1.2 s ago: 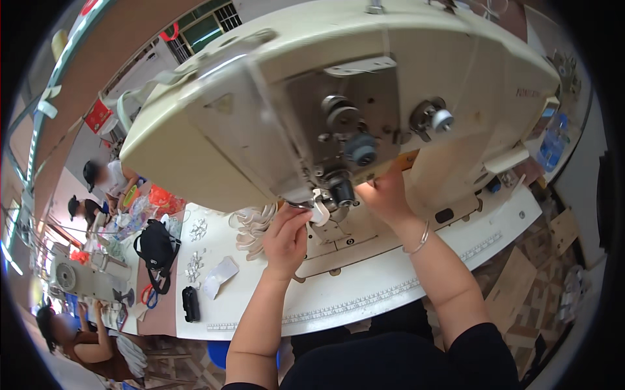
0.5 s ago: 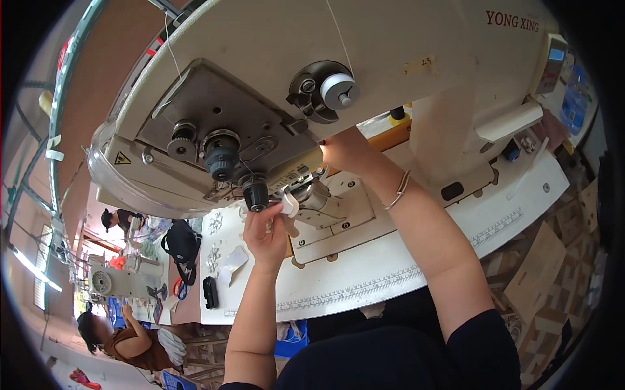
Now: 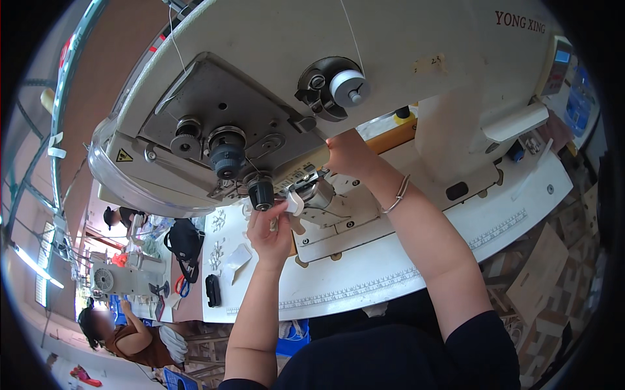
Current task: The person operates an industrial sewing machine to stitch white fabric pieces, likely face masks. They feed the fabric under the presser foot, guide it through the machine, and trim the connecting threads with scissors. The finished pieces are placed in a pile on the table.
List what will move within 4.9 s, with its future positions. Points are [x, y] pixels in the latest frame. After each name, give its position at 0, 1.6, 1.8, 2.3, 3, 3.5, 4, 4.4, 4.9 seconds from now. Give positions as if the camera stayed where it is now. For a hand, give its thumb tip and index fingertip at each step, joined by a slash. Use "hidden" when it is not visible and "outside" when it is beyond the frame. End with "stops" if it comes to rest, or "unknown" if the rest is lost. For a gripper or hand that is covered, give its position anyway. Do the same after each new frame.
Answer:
white fabric piece: [294, 203] [299, 202] [302, 201] [306, 198] [308, 196] [305, 199] [295, 191] [299, 190] [292, 203]
small blue-handled scissors: hidden hidden hidden hidden hidden [335, 228] [341, 232] [355, 225] [343, 226]
left hand: [282, 213]/[283, 206] [286, 210]/[289, 202] [288, 209]/[290, 202] [292, 208]/[295, 201] [298, 207]/[298, 200] [297, 206]/[299, 201] [292, 194]/[291, 193] [295, 193]/[295, 191] [293, 190]/[293, 174]
right hand: [314, 144]/[314, 140] [307, 152]/[302, 123] [313, 149]/[310, 129] [322, 136]/[320, 122] [336, 164]/[335, 160] [326, 204]/[310, 199] [329, 209]/[315, 204] [338, 208]/[329, 203] [326, 208]/[315, 201]

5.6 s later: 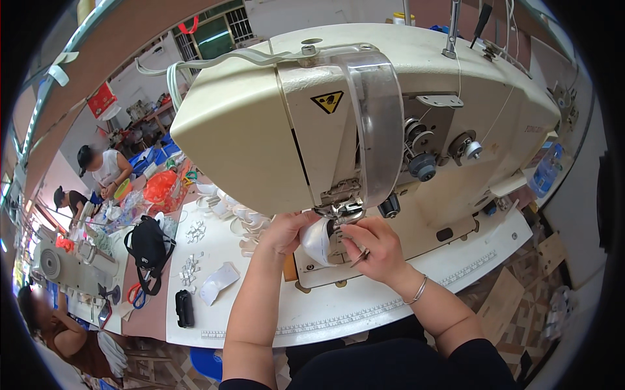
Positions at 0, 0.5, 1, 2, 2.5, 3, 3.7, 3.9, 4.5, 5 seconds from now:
white fabric piece: [316, 241] [319, 242] [344, 248] [345, 246] [342, 244] [339, 241] [337, 238] [338, 238] [337, 236] [333, 230]
small blue-handled scissors: [361, 257] [354, 259] [380, 238] [389, 234] [384, 234] [377, 236] [373, 238] stops
left hand: [317, 214]/[321, 210] [317, 214]/[320, 215] [330, 238]/[329, 225] [331, 239]/[330, 227] [329, 230]/[327, 220] [329, 233]/[319, 215] [330, 229]/[317, 211] [329, 225]/[318, 209] [336, 242]/[323, 226] [335, 238]/[324, 223]
right hand: [348, 240]/[348, 230] [336, 257]/[340, 248] [359, 246]/[356, 244] [364, 244]/[364, 239] [360, 245]/[359, 239] [351, 244]/[356, 244] [348, 242]/[352, 245] stops

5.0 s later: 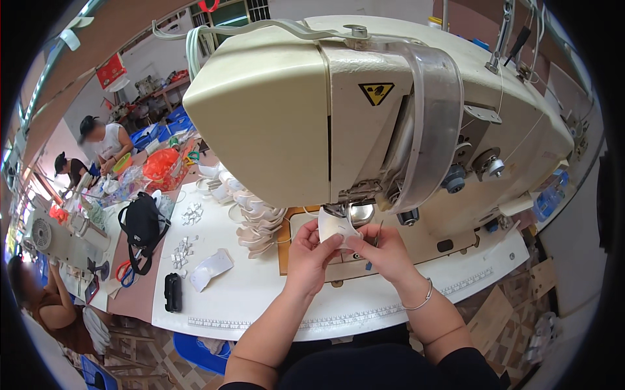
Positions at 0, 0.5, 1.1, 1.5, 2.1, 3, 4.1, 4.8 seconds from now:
white fabric piece: [335, 228] [333, 225] [330, 221] [330, 223] [335, 221] [328, 217] [322, 220] [314, 233]
small blue-handled scissors: [375, 244] [372, 258] [402, 229] [379, 253] [372, 254] [386, 234] [368, 247] [396, 241]
left hand: [337, 237]/[326, 220] [336, 230]/[323, 214] [336, 223]/[325, 207] [335, 224]/[325, 209] [329, 214]/[332, 207] [320, 208]/[321, 199] [316, 212]/[317, 203] [320, 238]/[322, 228]
right hand: [349, 242]/[352, 243] [352, 247]/[353, 230] [384, 220]/[397, 209] [373, 231]/[368, 220] [363, 235]/[357, 222] [384, 212]/[386, 209] [355, 233]/[353, 214] [377, 223]/[389, 210]

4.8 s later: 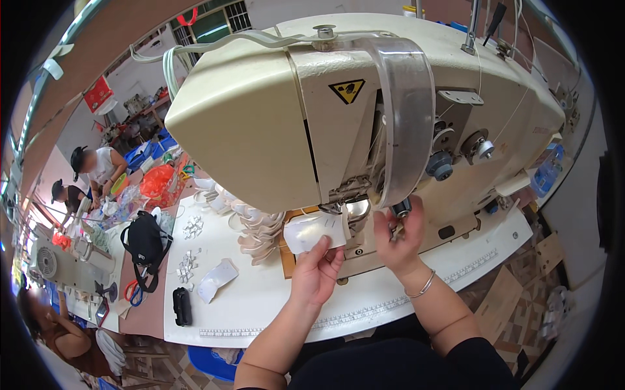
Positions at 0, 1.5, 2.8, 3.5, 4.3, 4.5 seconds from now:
white fabric piece: [314, 233] [334, 224] [313, 216] [314, 210] [248, 256] [220, 264]
small blue-handled scissors: [396, 232] [360, 255] hidden hidden hidden hidden
left hand: [321, 237]/[323, 227] [328, 240]/[341, 230] [317, 216]/[314, 211] [318, 213]/[315, 209] [246, 272]/[236, 251] [229, 281]/[210, 258]
right hand: [375, 216]/[386, 202] [359, 232]/[352, 224] [390, 208]/[393, 200] [375, 182]/[382, 159] [399, 228]/[397, 226] [413, 187]/[415, 183]

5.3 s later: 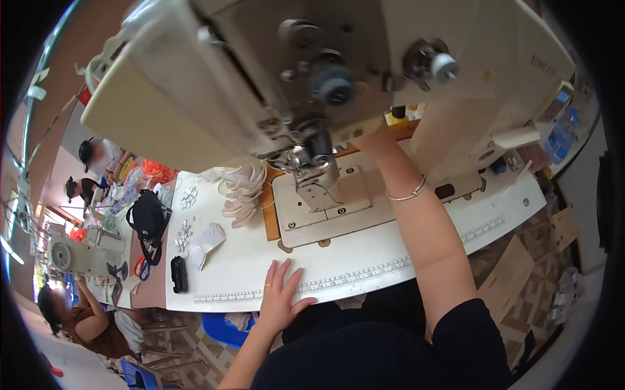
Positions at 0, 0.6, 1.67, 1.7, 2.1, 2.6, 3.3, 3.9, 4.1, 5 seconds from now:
white fabric piece: hidden hidden hidden hidden hidden [267, 231] [298, 198] [300, 194] [302, 194] [310, 189]
small blue-handled scissors: hidden [344, 109] [347, 129] [348, 131] [342, 197] [334, 260] [348, 192] [356, 192] [331, 182] [354, 188]
left hand: [312, 299]/[299, 271] [306, 293]/[299, 274] [305, 292]/[299, 274] [305, 292]/[299, 274] [273, 250]/[263, 238] [237, 240]/[235, 235] [302, 179]/[304, 181] [300, 176]/[304, 162] [299, 180]/[297, 158] [297, 201]/[308, 184]
right hand: [328, 112]/[327, 91] [324, 108]/[324, 103] [326, 124]/[332, 118] [328, 126]/[334, 118] [351, 133]/[344, 120] [322, 244]/[319, 250] [318, 192]/[319, 196] [328, 176]/[330, 174] [321, 169]/[316, 157] [328, 196]/[331, 195]

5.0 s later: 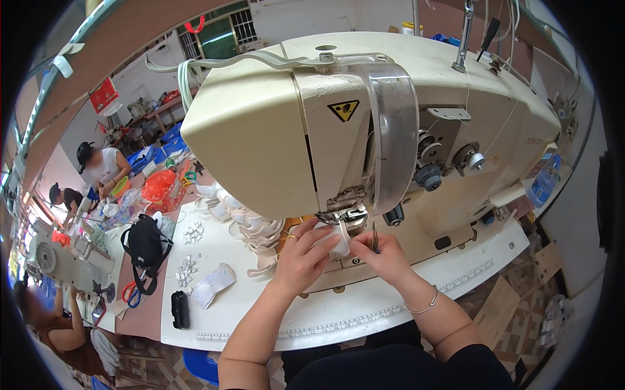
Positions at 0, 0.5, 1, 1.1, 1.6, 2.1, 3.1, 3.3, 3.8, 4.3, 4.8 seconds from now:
white fabric piece: [336, 241] [341, 241] [339, 239] [339, 238] [339, 232] [330, 224] [319, 224] hidden hidden hidden [323, 232]
small blue-handled scissors: [375, 241] [373, 245] [372, 244] [375, 244] [355, 265] [355, 259] [388, 231] hidden hidden hidden hidden
left hand: [322, 251]/[338, 237] [324, 249]/[339, 241] [325, 249]/[338, 235] [325, 249]/[338, 237] [322, 240]/[336, 233] [319, 225]/[324, 223] [317, 223]/[319, 220] [311, 224]/[313, 224] [309, 224]/[317, 221] [314, 223]/[320, 220] [320, 249]/[330, 235]
right hand: [352, 247]/[353, 247] [348, 248]/[348, 250] [348, 243]/[349, 245] [350, 245]/[354, 239] [361, 249]/[351, 237] [354, 241]/[345, 228] [377, 212]/[383, 212] [347, 222]/[362, 221] [338, 213]/[354, 221] [341, 212]/[349, 219] [363, 218]/[365, 215]

